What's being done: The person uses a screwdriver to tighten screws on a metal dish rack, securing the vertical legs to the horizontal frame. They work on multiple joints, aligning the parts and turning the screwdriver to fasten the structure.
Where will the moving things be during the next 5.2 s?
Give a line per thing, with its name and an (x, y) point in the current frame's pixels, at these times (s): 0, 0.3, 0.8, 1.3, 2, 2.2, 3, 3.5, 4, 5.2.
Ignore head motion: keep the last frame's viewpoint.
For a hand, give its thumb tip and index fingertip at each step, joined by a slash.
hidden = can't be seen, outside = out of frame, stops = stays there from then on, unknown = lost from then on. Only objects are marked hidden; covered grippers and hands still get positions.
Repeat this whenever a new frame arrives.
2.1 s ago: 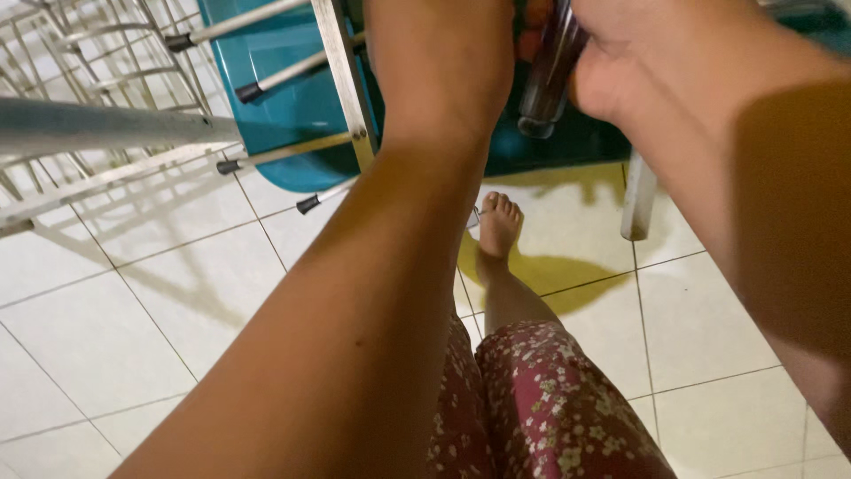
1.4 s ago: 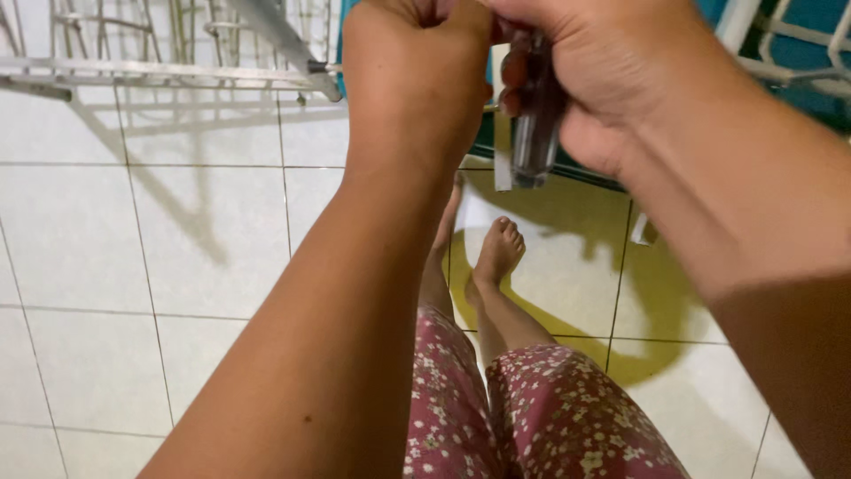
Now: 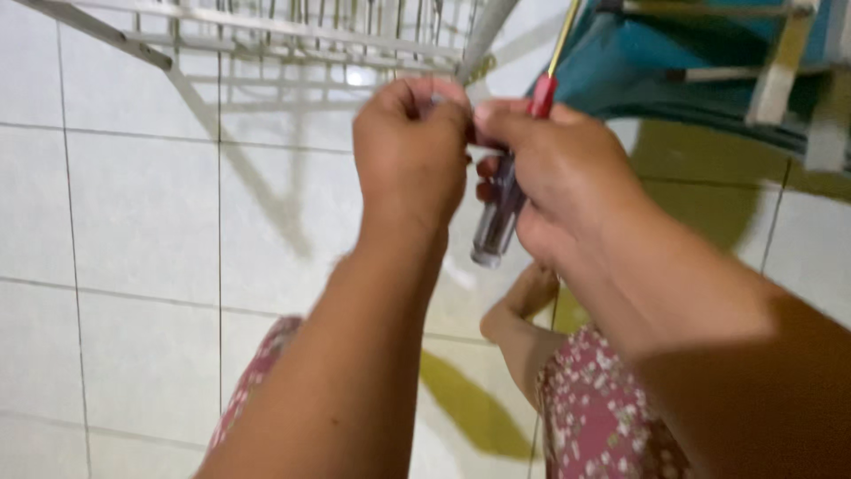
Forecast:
screwdriver with clear handle and red collar: (529, 130) (508, 114) (464, 94) (459, 99) (454, 78) (453, 77) (430, 86) (417, 100) (411, 90) (418, 71)
metal dish rack: (279, 27) (279, 27) (279, 27) (300, 63) (286, 64) (279, 57) (265, 56) (268, 46) (263, 47) (255, 63)
long silver screw: hidden hidden (414, 93) (427, 92) (420, 63) (418, 61) hidden hidden hidden hidden
left hand: (454, 100)/(455, 97) (445, 92)/(444, 92) (402, 71)/(408, 86) (388, 77)/(396, 79) (376, 57)/(388, 62) (372, 31)/(386, 34) (351, 2)/(367, 3) stops
right hand: (481, 115)/(478, 116) (464, 97)/(466, 97) (434, 93)/(441, 86) (435, 95)/(439, 89) (429, 68)/(434, 59) (428, 66)/(433, 58) (436, 30)/(433, 40) (413, 29)/(416, 48) (400, 31)/(402, 40) (406, 23)/(409, 37)

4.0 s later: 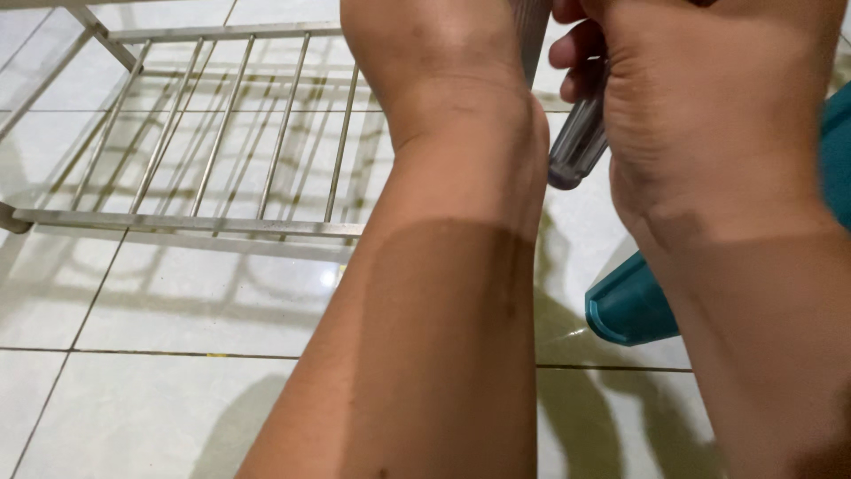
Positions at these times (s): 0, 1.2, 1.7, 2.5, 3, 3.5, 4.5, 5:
screwdriver with clear handle and red collar: (585, 126) (601, 84) outside outside outside outside outside outside
metal dish rack: (239, 93) (200, 116) outside outside outside outside outside outside
left hand: outside/(455, 8) outside outside outside outside outside outside outside

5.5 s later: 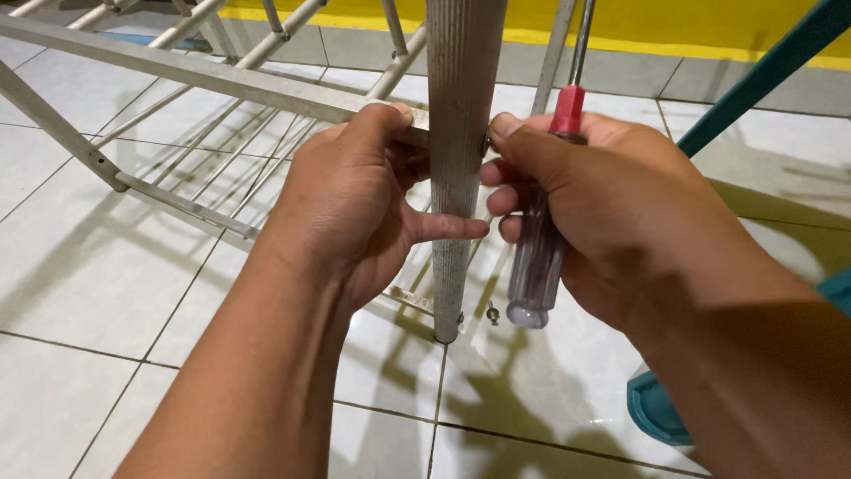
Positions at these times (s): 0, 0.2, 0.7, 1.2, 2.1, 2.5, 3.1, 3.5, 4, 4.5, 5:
screwdriver with clear handle and red collar: (562, 146) (563, 140) (565, 137) (551, 154) (705, 171) (702, 173) (693, 170) (697, 161) (676, 158) (677, 157) (669, 168)
metal dish rack: (259, 106) (269, 110) (263, 103) (262, 100) (284, 89) (279, 88) (278, 88) (286, 86) stops
long silver screw: (487, 138) (483, 141) (486, 134) (484, 132) (479, 128) (479, 128) (472, 127) (475, 128) (466, 127) stops
left hand: (401, 115)/(453, 129) (399, 116)/(447, 130) (398, 116)/(447, 132) (397, 110)/(447, 127) (396, 99)/(427, 115) (393, 103)/(422, 119) (391, 103)/(417, 116) (394, 101)/(419, 115) (387, 103)/(414, 118) stops
right hand: (508, 127)/(497, 142) (501, 142)/(501, 148) (499, 138)/(499, 149) (499, 132)/(490, 157) (697, 207)/(684, 156) (687, 210)/(668, 160) (697, 205)/(674, 157) (694, 200)/(675, 150) (682, 137)/(670, 149) (703, 151)/(696, 157) (697, 151)/(700, 170)

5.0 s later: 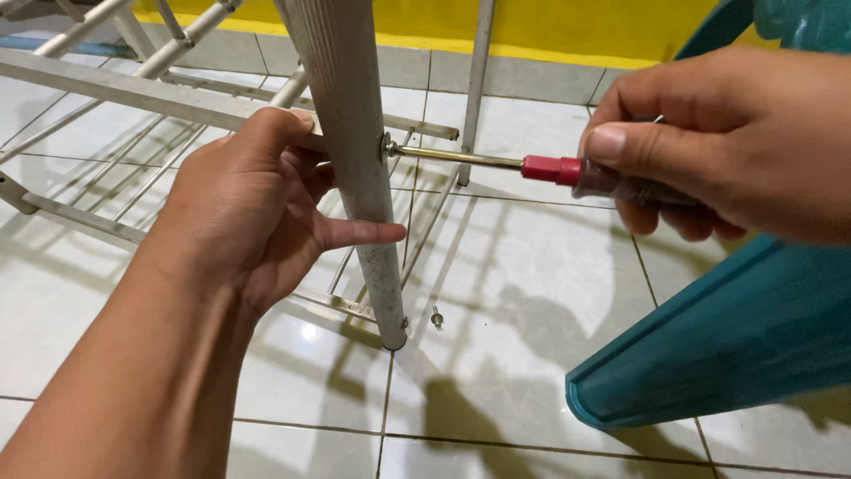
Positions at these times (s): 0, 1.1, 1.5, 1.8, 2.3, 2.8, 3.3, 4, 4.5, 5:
right hand: (599, 157)/(606, 173) (577, 198)/(602, 172) (580, 171)/(599, 156) (583, 161)/(598, 177) (581, 159)/(589, 184) (579, 147)/(593, 174) (586, 152)/(591, 170) (579, 183)/(601, 159) (582, 176)/(598, 186) (585, 168)/(591, 187)

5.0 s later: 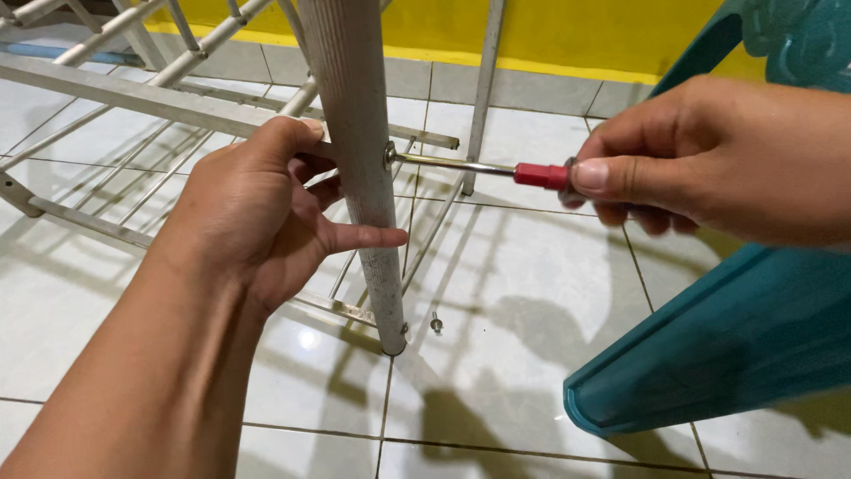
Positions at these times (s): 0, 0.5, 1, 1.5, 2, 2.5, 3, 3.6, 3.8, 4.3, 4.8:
screwdriver with clear handle and red collar: (569, 178) (567, 168) (566, 194) (566, 156) (567, 198) (563, 169) (564, 195) (563, 192) (567, 202) (561, 175) (570, 206)
left hand: (315, 131)/(344, 147) (327, 129)/(357, 150) (326, 132)/(357, 151) (329, 131)/(359, 143) (331, 133)/(360, 145) (331, 128)/(361, 143) (330, 125)/(362, 136) (330, 130)/(363, 144) (336, 125)/(368, 145) (333, 127)/(363, 147) (343, 120)/(378, 140)
right hand: (585, 181)/(591, 198) (576, 203)/(591, 182) (571, 204)/(598, 198) (585, 170)/(599, 167) (554, 176)/(586, 206) (577, 188)/(588, 187) (568, 220)/(594, 208) (563, 191)/(576, 219) (553, 199)/(575, 220) (571, 188)/(584, 198) (546, 186)/(572, 236)

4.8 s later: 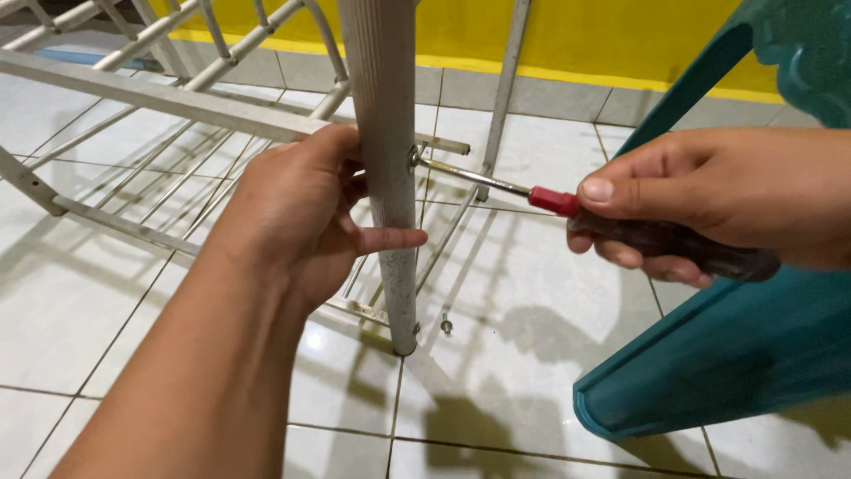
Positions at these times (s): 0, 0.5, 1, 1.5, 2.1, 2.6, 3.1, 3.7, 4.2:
screwdriver with clear handle and red collar: (588, 210) (604, 197) (582, 201) (541, 214) (521, 212) (537, 176) (525, 93) (513, 120) (472, 153)
metal dish rack: (237, 122) (239, 111) (220, 122) (227, 148) (228, 148) (206, 129) (206, 129) (172, 198) (158, 226)
long silver screw: (414, 158) (60, 276) (60, 276) (60, 276) (60, 276) (60, 276) (60, 276) hidden hidden
left hand: (364, 123)/(397, 142) (369, 104)/(403, 123) (221, 74)/(276, 104) (99, 131)/(119, 205) (44, 181)/(106, 207) (28, 330)/(56, 307) (367, 188)/(378, 197) (359, 24)/(370, 37) (325, 69)/(358, 85)
right hand: (564, 190)/(590, 241) (581, 181)/(607, 228) (562, 187)/(582, 230) (524, 199)/(551, 240) (509, 201)/(533, 238) (507, 205)/(548, 223) (481, 98)/(479, 87) (470, 96)/(447, 113) (425, 150)/(417, 156)

